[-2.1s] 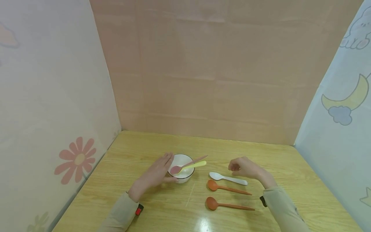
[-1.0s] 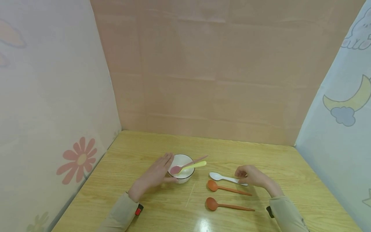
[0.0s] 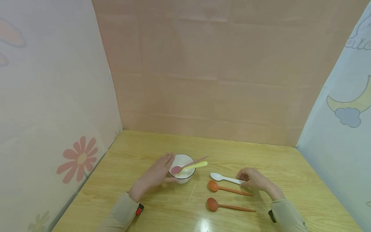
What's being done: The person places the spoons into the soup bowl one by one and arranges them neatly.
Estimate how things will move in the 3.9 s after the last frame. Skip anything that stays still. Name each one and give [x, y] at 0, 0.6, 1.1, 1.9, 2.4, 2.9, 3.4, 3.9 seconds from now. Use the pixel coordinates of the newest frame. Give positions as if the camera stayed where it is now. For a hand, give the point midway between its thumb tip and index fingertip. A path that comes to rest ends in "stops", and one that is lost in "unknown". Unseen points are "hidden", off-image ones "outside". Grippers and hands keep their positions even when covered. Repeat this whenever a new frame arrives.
white plastic spoon: [229, 179] [229, 179] [229, 179] [230, 171] [231, 164] [232, 159] [228, 154] [222, 153]
right hand: [243, 186] [243, 187] [243, 186] [245, 178] [246, 171] [247, 165] [244, 160] [237, 157]

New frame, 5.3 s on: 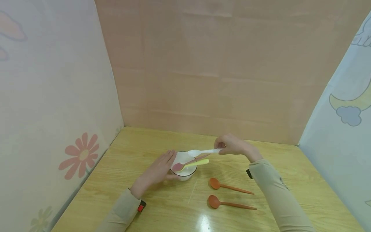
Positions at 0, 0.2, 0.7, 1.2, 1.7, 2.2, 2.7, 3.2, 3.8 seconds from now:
white plastic spoon: [205, 151] [203, 152] [198, 153] [195, 154] [192, 157] [191, 159] stops
right hand: [221, 153] [220, 153] [215, 153] [210, 153] [208, 155] [205, 157] [204, 156] stops

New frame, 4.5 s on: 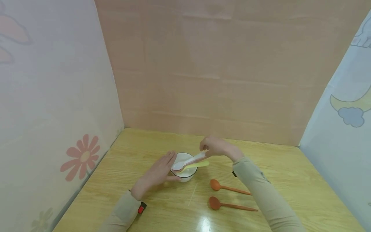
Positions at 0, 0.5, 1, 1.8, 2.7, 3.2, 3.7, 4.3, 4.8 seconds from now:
right hand: [206, 155] [214, 155] [222, 160] [232, 171] [242, 185] [244, 192] [246, 196] stops

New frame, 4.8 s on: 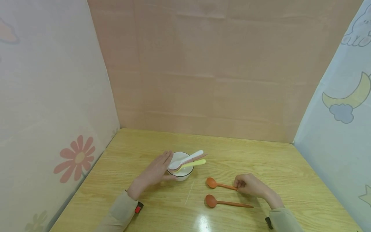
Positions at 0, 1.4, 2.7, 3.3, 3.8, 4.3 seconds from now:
orange wooden spoon: [227, 186] [232, 171] [226, 158] [218, 155] [211, 154] [205, 154]
right hand: [240, 192] [246, 177] [241, 162] [233, 158] [226, 155] [219, 154]

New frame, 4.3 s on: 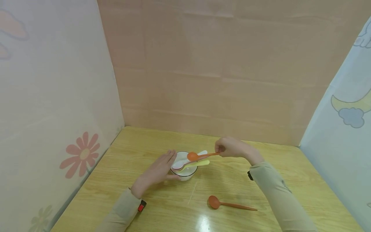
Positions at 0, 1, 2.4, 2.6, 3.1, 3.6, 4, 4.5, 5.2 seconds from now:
orange wooden spoon: [209, 155] [200, 155] [193, 158] [191, 158] stops
right hand: [223, 155] [213, 154] [205, 155] [203, 156] [203, 155] [204, 153] [209, 153] [215, 152] [223, 157]

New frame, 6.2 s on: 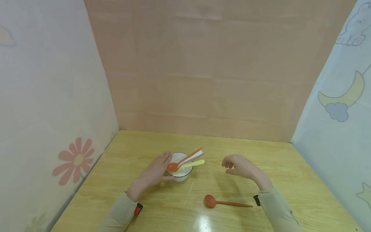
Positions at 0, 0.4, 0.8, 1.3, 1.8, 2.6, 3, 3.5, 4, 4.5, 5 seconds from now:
brown wooden spoon: [227, 203] [227, 203] [227, 203] [227, 203] [227, 203] [227, 202] [227, 201] [226, 195] [222, 181] [215, 171] [208, 165]
right hand: [228, 172] [233, 178] [236, 185] [239, 192] [237, 201] [238, 207] [238, 206] [237, 200] [233, 185] [226, 174] [220, 167]

